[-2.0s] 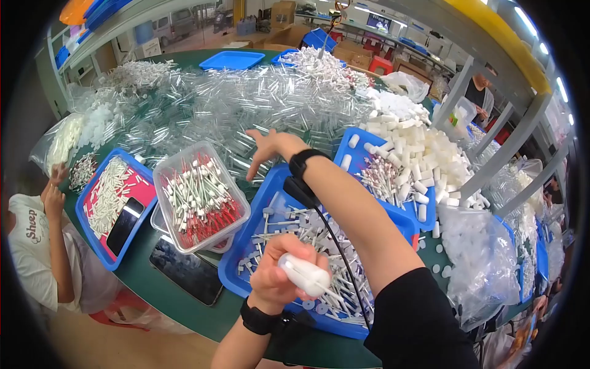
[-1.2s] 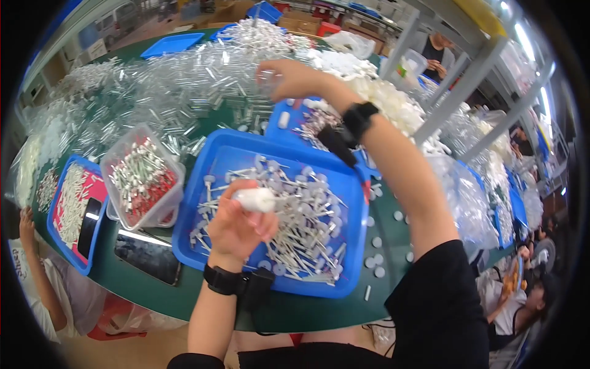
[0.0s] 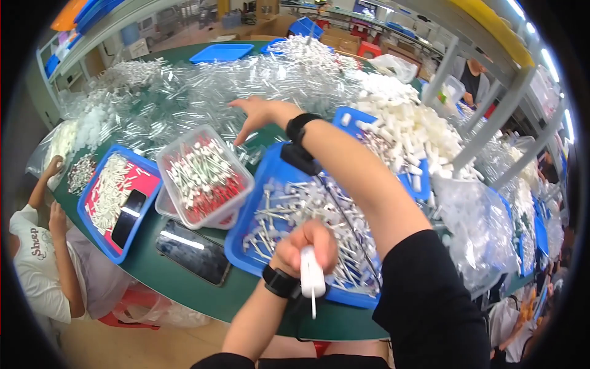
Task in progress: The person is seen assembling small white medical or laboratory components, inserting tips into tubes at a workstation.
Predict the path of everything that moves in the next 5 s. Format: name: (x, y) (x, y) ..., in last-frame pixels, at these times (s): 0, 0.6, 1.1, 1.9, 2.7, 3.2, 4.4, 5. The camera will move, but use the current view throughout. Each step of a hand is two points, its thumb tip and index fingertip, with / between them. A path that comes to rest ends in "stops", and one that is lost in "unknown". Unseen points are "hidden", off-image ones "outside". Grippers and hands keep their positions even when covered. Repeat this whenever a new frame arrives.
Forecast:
white foam cylinder: (313, 276) (313, 281) (310, 267) (318, 252) (330, 273) (324, 268) (329, 273) (334, 273)
round plastic cap with white stem and wires: (308, 252) (309, 258) (305, 243) (313, 234) (322, 250) (318, 246) (322, 250) (326, 252)
handful of clear plastic tubes: (232, 125) (229, 139) (362, 120) (429, 229) hidden hidden hidden hidden
handful of clear plastic tubes: hidden hidden hidden hidden (263, 129) (321, 94) hidden hidden
left hand: (287, 267)/(319, 260) (287, 275)/(321, 271) (280, 255)/(312, 253) (291, 240)/(323, 238) (304, 265)/(336, 260) (296, 255)/(330, 252) (309, 264)/(335, 261) (310, 265)/(338, 263)
right hand: (237, 143)/(233, 107) (243, 148)/(230, 141) (365, 138)/(353, 123) (429, 164)/(434, 142) (271, 146)/(262, 129) (325, 112)/(315, 93) (292, 138)/(301, 96) (305, 122)/(293, 114)

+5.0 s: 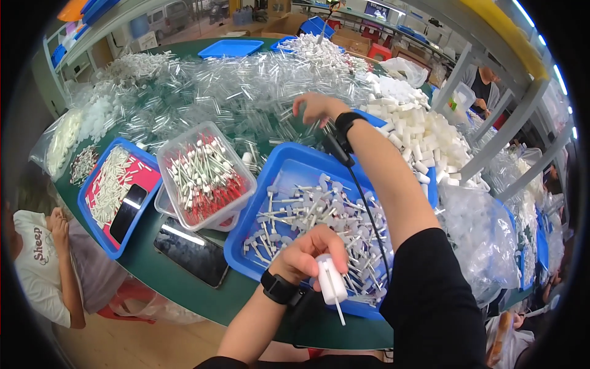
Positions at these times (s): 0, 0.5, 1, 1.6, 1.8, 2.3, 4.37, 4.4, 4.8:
white foam cylinder: (332, 282) (322, 249) (354, 241) (387, 245) (386, 244) (390, 241) (404, 264) stops
round plastic cap with white stem and wires: (324, 260) (319, 235) (348, 240) (373, 244) (372, 243) (376, 240) (392, 261) stops
clear plastic tube: hidden hidden hidden hidden hidden (423, 247) (405, 265) stops
handful of clear plastic tubes: (302, 113) (438, 210) (445, 261) (445, 261) (445, 261) hidden hidden hidden hidden
left hand: (308, 274)/(337, 272) (299, 235)/(333, 235) (333, 237)/(358, 230) (378, 241)/(383, 237) (376, 241)/(383, 235) (380, 244)/(386, 230) (383, 265)/(395, 256) (383, 266)/(395, 258) (390, 264)/(397, 251)
right hand: (308, 122)/(296, 114) (425, 189)/(427, 169) (436, 211)/(446, 195) (440, 221)/(479, 206) (460, 219)/(479, 208) (418, 253)/(417, 236) (403, 269)/(410, 259) (403, 269)/(410, 260) (400, 272)/(406, 255)

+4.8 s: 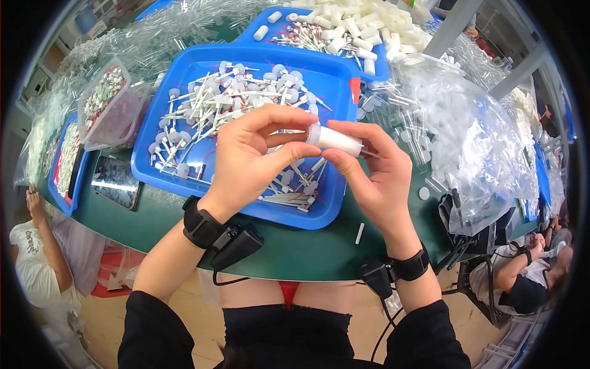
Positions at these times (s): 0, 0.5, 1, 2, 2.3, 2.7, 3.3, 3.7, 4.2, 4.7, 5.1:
white foam cylinder: (339, 142) (338, 149) (337, 141) (377, 144) (380, 153) (379, 153) (364, 159) (358, 160) (328, 137) (320, 125) (291, 172)
round plastic cap with white stem and wires: (314, 135) (314, 143) (314, 136) (385, 129) (385, 139) (384, 145) (369, 143) (362, 144) (304, 131) (295, 119) (271, 180)
clear plastic tube: (341, 143) (340, 149) (339, 142) (376, 146) (379, 154) (378, 155) (363, 161) (357, 162) (330, 138) (321, 125) (292, 172)
left hand: (308, 144)/(311, 119) (304, 156)/(311, 134) (305, 148)/(309, 121) (304, 135)/(307, 98) (297, 127)/(308, 115) (297, 131)/(309, 120) (303, 136)/(314, 126) (312, 152)/(320, 128) (310, 147)/(312, 114) (303, 137)/(306, 104) (281, 121)/(281, 118)
right hand: (329, 155)/(334, 129) (328, 159)/(333, 134) (329, 153)/(335, 128) (400, 114)/(370, 149) (393, 123)/(385, 161) (391, 120)/(387, 169) (388, 114)/(367, 166) (378, 118)/(358, 168) (369, 128)/(350, 108) (344, 132)/(337, 126) (327, 160)/(323, 155)

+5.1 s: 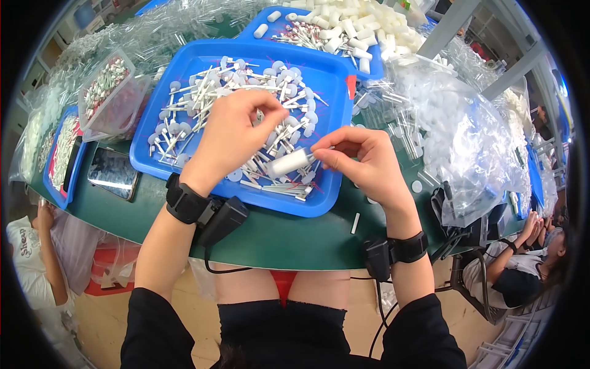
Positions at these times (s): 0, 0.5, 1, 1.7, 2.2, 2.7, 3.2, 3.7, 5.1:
white foam cylinder: (290, 162) (276, 177) (279, 161) (290, 136) (293, 141) (297, 143) (292, 140) (282, 122) (287, 135)
round plastic cap with white stem and wires: (271, 170) (257, 184) (259, 165) (268, 135) (270, 140) (274, 144) (266, 134) (259, 124) (270, 133)
clear plastic tube: (291, 162) (277, 177) (280, 161) (291, 136) (294, 141) (298, 143) (293, 140) (282, 122) (287, 135)
left hand: (281, 113)/(281, 110) (288, 123)/(277, 116) (268, 175)/(267, 156) (278, 146)/(283, 127) (276, 151)/(287, 130) (278, 154)/(289, 134) (274, 150)/(287, 130) (269, 133)/(277, 112) (271, 116)/(281, 115)
right hand: (326, 151)/(321, 146) (310, 171)/(306, 161) (313, 158)/(311, 150) (324, 144)/(320, 143) (322, 148)/(320, 144) (324, 145)/(324, 141) (325, 144)/(319, 142) (340, 133)/(342, 128) (378, 54)/(372, 45)

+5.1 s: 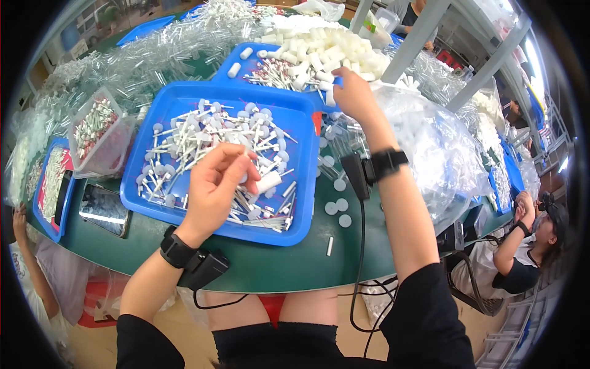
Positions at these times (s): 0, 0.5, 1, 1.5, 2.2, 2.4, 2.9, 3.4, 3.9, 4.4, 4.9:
round plastic cap with white stem and wires: (243, 175) (237, 156) (253, 187) (253, 180) (244, 158) (244, 156) (242, 161) (250, 169) (249, 170) (240, 151) (244, 151)
white foam cylinder: hidden hidden hidden hidden (322, 121) (308, 151) (308, 160) (297, 166) (290, 172) (274, 173) (276, 171)
left hand: (243, 161)/(251, 158) (243, 162)/(250, 134) (259, 198)/(261, 166) (255, 189)/(256, 162) (245, 166)/(247, 147) (246, 166)/(248, 147) (247, 170)/(248, 154) (253, 176)/(248, 158) (253, 180)/(248, 162) (239, 162)/(232, 143) (232, 158)/(233, 145)
right hand: (338, 86)/(333, 77) (320, 70)/(328, 63) (349, 25)/(357, 29) (311, 42)/(315, 50) (312, 123)/(315, 121) (303, 160)/(298, 143) (306, 168)/(299, 154) (298, 177)/(297, 155) (295, 186)/(293, 163) (277, 187)/(277, 168) (279, 186)/(277, 168)

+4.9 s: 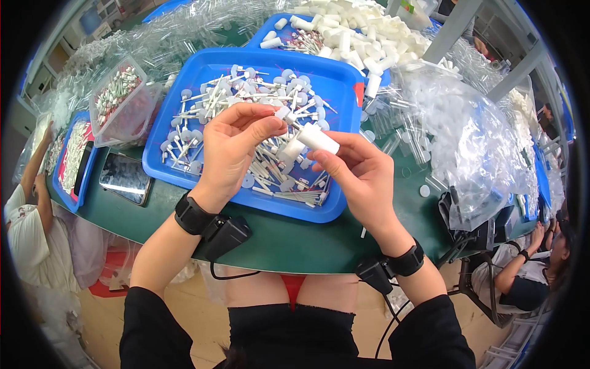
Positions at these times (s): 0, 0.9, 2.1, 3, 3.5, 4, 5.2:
round plastic cap with white stem and wires: (284, 115) (293, 143) (277, 145) (277, 153) (298, 143) (301, 149) (299, 154)
white foam cylinder: (318, 140) (314, 148) (302, 143) (298, 155) (321, 146) (324, 152) (320, 157)
clear plastic tube: hidden hidden (354, 142) (316, 156) (325, 146) (326, 152) (321, 157)
left hand: (270, 122)/(272, 108) (298, 159)/(297, 129) (300, 154)/(302, 122) (296, 163)/(302, 146) (294, 156)/(297, 130) (294, 159)/(301, 140) (296, 166)/(298, 145)
right hand: (320, 157)/(319, 137) (321, 164)/(323, 138) (341, 155)/(339, 123) (327, 168)/(325, 149) (330, 158)/(332, 136) (325, 163)/(328, 140) (326, 166)/(326, 148)

